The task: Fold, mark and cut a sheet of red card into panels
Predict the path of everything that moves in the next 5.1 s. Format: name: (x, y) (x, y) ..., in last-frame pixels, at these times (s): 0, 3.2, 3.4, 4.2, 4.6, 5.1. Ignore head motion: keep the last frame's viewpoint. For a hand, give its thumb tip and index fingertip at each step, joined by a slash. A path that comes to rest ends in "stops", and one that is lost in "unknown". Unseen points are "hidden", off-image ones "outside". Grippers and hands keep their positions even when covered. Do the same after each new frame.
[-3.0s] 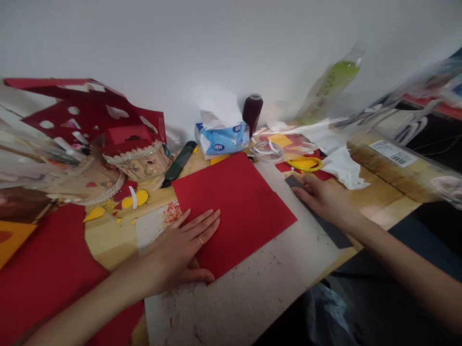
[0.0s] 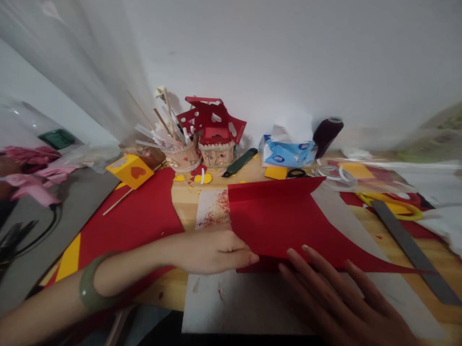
red card sheet: (283, 229) (269, 207) (269, 207) (276, 211) (283, 219) (278, 226)
left hand: (260, 259)/(232, 269) (226, 233)/(241, 229) (227, 232)/(241, 229) (229, 235)/(241, 231) (264, 243)/(260, 250) (264, 246)/(276, 234)

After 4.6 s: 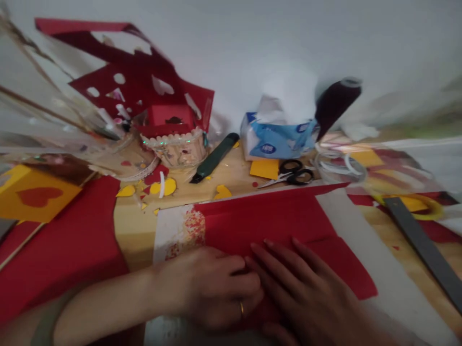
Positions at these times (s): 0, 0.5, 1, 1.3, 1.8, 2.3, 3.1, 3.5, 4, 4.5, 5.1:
red card sheet: (278, 245) (270, 248) (269, 249) (270, 248) (270, 248) (264, 249) (267, 247) stops
gray metal ruler: (426, 248) (426, 248) (426, 248) (426, 248) (426, 248) (426, 248) (431, 253) outside outside outside outside
left hand: (254, 299)/(248, 300) (254, 283)/(268, 253) (244, 281)/(265, 251) (239, 276)/(266, 246) (242, 278)/(264, 245) (232, 278)/(274, 284) (230, 267)/(277, 279) (243, 269)/(276, 266) (239, 268)/(275, 267) (234, 264)/(272, 267) (235, 264)/(273, 266)
right hand: (253, 321)/(248, 264) (321, 305)/(305, 258) (320, 298)/(305, 260) (323, 302)/(309, 265) (329, 304)/(311, 267) (322, 326)/(310, 268) (418, 234)/(430, 247) outside/(317, 317) outside/(304, 319) unknown

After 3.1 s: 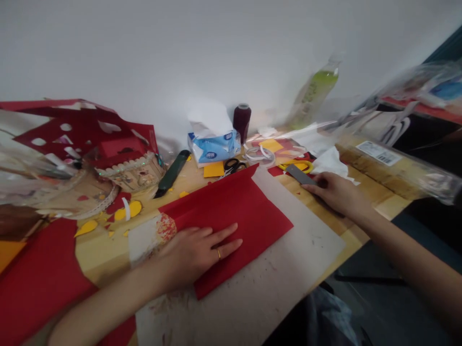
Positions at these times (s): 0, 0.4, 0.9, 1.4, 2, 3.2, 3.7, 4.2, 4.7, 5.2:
gray metal ruler: (315, 190) (274, 274) (273, 280) (298, 266) (326, 250) (237, 314) (230, 322) (241, 297) (252, 273) (258, 261)
left hand: (204, 250)/(239, 242) (214, 246)/(236, 233) (212, 247)/(236, 235) (207, 246)/(235, 236) (208, 245)/(236, 236) (218, 247)/(237, 235) (217, 248)/(237, 236) (220, 249)/(235, 223) (211, 273)/(200, 236) (201, 274)/(195, 236)
right hand: (303, 181)/(313, 187) (295, 275)/(252, 240) (292, 285)/(250, 249) unknown

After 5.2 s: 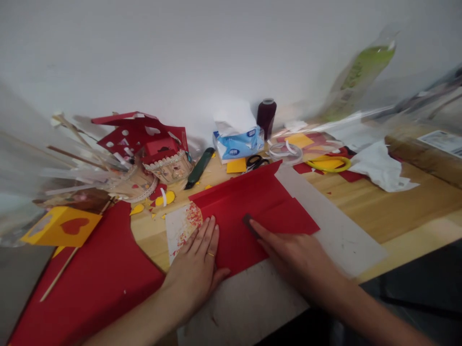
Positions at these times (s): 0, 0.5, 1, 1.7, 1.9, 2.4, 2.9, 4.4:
red card sheet: (251, 217) (253, 220) (251, 215) (254, 217) (257, 217) (259, 241) (289, 275) (247, 226)
gray metal ruler: (278, 256) (333, 236) (256, 275) (371, 209) (365, 189) (359, 189) stops
left hand: (223, 260)/(218, 226) (222, 260)/(220, 225) (223, 266)/(221, 228) (227, 271)/(220, 227) (237, 280)/(224, 225) (268, 341)/(283, 301) (217, 285)/(226, 255) (212, 265)/(185, 229)
right hand: (273, 245)/(252, 220) (315, 214)/(302, 197) (249, 268)/(228, 242) (350, 195)/(345, 176) (350, 187)/(340, 166) (327, 257)/(300, 255) (330, 267)/(306, 264) (281, 233)/(287, 197)

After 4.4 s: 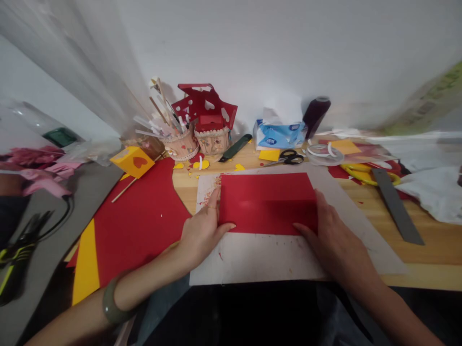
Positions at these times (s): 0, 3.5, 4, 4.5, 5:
red card sheet: (267, 203) (293, 202) (293, 203) (289, 213) (279, 213)
left hand: (228, 223)/(214, 189) (238, 240)/(255, 234) (238, 241)/(254, 234) (218, 238)/(235, 236) (205, 228)/(228, 232)
right hand: (298, 217)/(314, 191) (347, 203)/(350, 193) (360, 202)/(370, 181) (394, 231)/(367, 223) (365, 233)/(343, 212)

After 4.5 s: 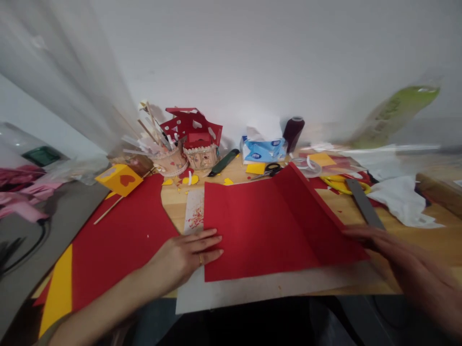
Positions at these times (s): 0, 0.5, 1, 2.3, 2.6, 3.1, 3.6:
red card sheet: (273, 226) (263, 226) (260, 221) (258, 241) (257, 239) (258, 236) (265, 209)
left hand: (205, 256)/(223, 253) (192, 246)/(215, 249) (209, 236)/(227, 228) (197, 256)/(219, 249) (196, 256)/(219, 246) (189, 237)/(212, 231) (247, 276)/(263, 262)
right hand: (365, 238)/(343, 231) (341, 242)/(319, 223) (326, 231)/(300, 215) (337, 259)/(310, 243) (336, 258)/(311, 242) (347, 264)/(318, 243) (315, 257)/(289, 239)

